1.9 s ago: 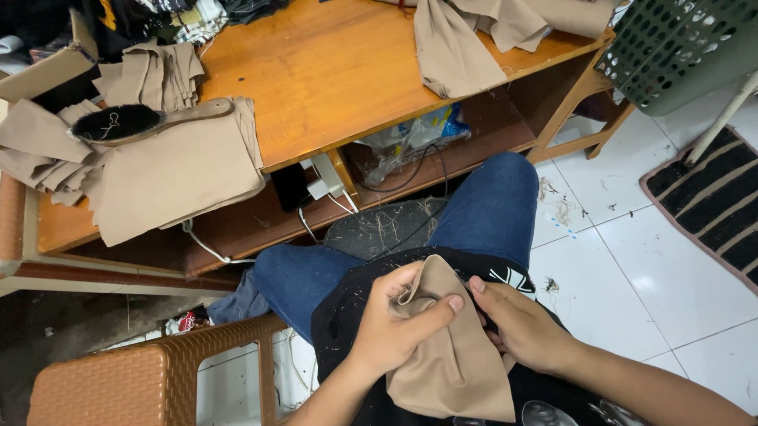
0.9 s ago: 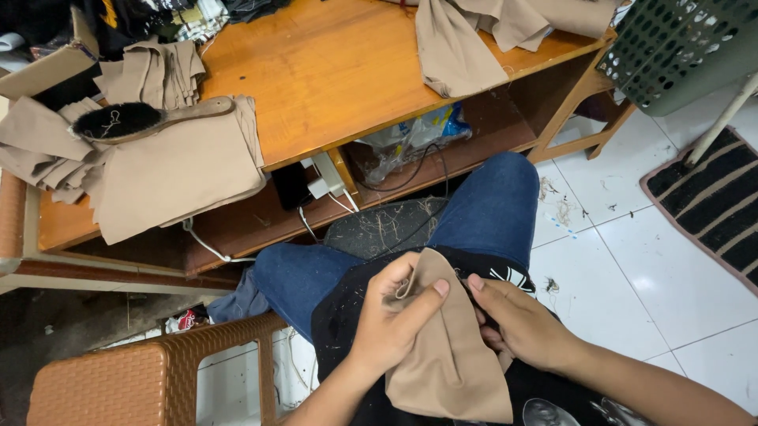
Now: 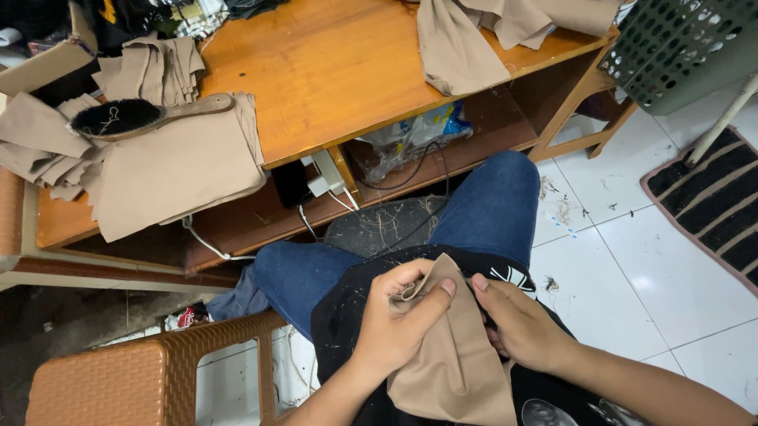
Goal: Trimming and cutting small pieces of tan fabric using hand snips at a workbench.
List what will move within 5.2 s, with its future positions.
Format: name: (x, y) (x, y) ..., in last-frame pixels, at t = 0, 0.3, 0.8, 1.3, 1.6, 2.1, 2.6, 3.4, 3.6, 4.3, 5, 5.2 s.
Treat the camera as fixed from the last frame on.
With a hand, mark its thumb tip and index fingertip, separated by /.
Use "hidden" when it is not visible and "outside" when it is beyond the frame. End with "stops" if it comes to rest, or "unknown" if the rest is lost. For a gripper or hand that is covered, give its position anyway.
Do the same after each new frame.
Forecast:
tan fabric piece: (452, 353) (455, 352) (456, 352) (454, 352) (452, 352) (450, 352) (442, 344) (443, 344) (442, 344) (442, 340) (436, 346) (434, 329)
black hand snips: (482, 310) hidden hidden hidden hidden hidden (484, 296) (482, 296) (480, 286) (484, 296) (489, 280) (503, 263)
left hand: (451, 281)/(453, 294) (451, 279)/(452, 295) (449, 277)/(454, 294) (454, 280)/(455, 292) (459, 286)/(460, 295) (457, 284)/(459, 288) (459, 290)/(468, 285) (461, 294)/(464, 288) (461, 293)/(468, 289) (465, 299)/(473, 286) (411, 258)/(410, 256) (389, 246)/(393, 242)
right hand: (475, 277)/(481, 322) (475, 276)/(472, 328) (473, 275)/(478, 331) (475, 269)/(487, 323) (475, 269)/(485, 326) (476, 266)/(477, 324) (479, 265)/(478, 314) (478, 263)/(474, 312) (480, 261)/(484, 308) (479, 260)/(466, 309) (448, 302)/(485, 297) (457, 279)/(493, 281)

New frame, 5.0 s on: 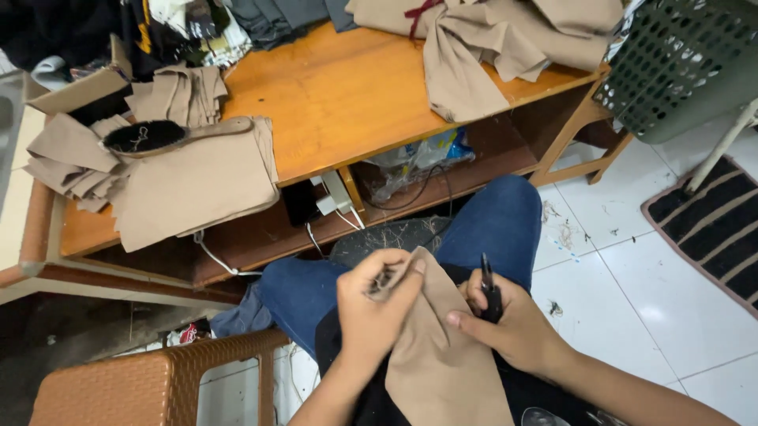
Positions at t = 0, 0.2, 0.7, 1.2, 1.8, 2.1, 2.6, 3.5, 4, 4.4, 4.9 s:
tan fabric piece: (441, 353) (438, 338) (396, 287) (389, 249) (394, 234) (396, 235) (403, 245) (449, 297) (407, 258) (423, 280) (394, 295)
black hand snips: (490, 292) (503, 276) (475, 240) (520, 201) (554, 196) (560, 199) (556, 206) (533, 224) (483, 240) (470, 269) (466, 274)
left hand: (418, 268)/(417, 266) (397, 257)/(401, 254) (331, 235)/(347, 236) (280, 222)/(286, 244) (293, 224)/(314, 218) (296, 225)/(314, 232) (280, 224)/(297, 236) (446, 291)/(434, 293) (414, 269)/(415, 265) (404, 283)/(397, 241) (397, 277)/(387, 296)
right hand: (452, 313)/(487, 309) (461, 291)/(495, 293) (439, 268)/(467, 256) (471, 219)/(507, 219) (515, 199)/(545, 212) (519, 198)/(548, 214) (513, 206)/(543, 222) (477, 235)/(507, 244) (443, 253)/(471, 259) (432, 268)/(460, 279) (419, 294)/(457, 288)

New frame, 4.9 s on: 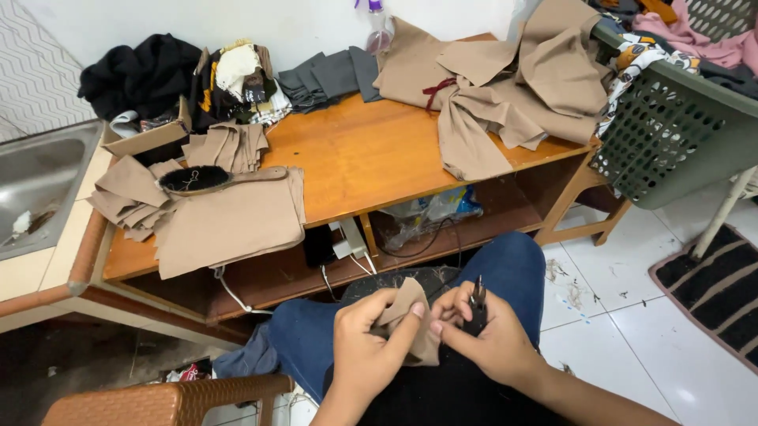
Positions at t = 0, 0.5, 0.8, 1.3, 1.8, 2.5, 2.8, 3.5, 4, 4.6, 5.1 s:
tan fabric piece: (413, 322) (436, 346) (444, 351) (446, 353) stops
black hand snips: (476, 308) (504, 323) (482, 345) (472, 349) (469, 348) (464, 345) (464, 344) (473, 350) (475, 347) (473, 345) (467, 333)
left hand: (417, 305)/(408, 321) (425, 326)/(435, 315) (434, 329)/(443, 318) (440, 326)/(438, 311) (438, 325)/(435, 305) (439, 323)/(436, 304) (440, 323)/(437, 305) (448, 327)/(436, 298) (452, 329)/(440, 307) stops
right hand: (435, 324)/(469, 319) (463, 345)/(496, 338) (481, 314)/(457, 345) (464, 323)/(436, 361) (462, 323)/(439, 364) (462, 322)/(453, 374) (461, 323)/(461, 375) (464, 322)/(447, 361) (466, 318)/(463, 364) (468, 316)/(466, 367) (466, 315)/(468, 372)

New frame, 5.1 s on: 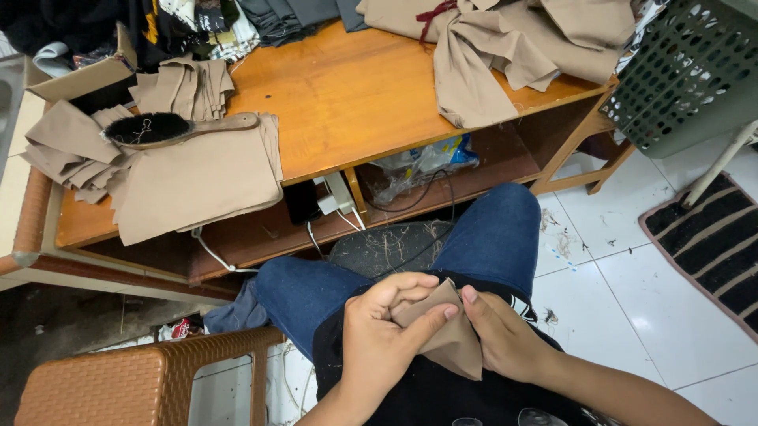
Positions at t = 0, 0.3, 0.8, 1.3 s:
black hand snips: (465, 308) (464, 305) (471, 310) (472, 324)
left hand: (453, 309)/(437, 282) (453, 308)/(439, 281) (451, 305)/(438, 282) (442, 294)/(418, 282)

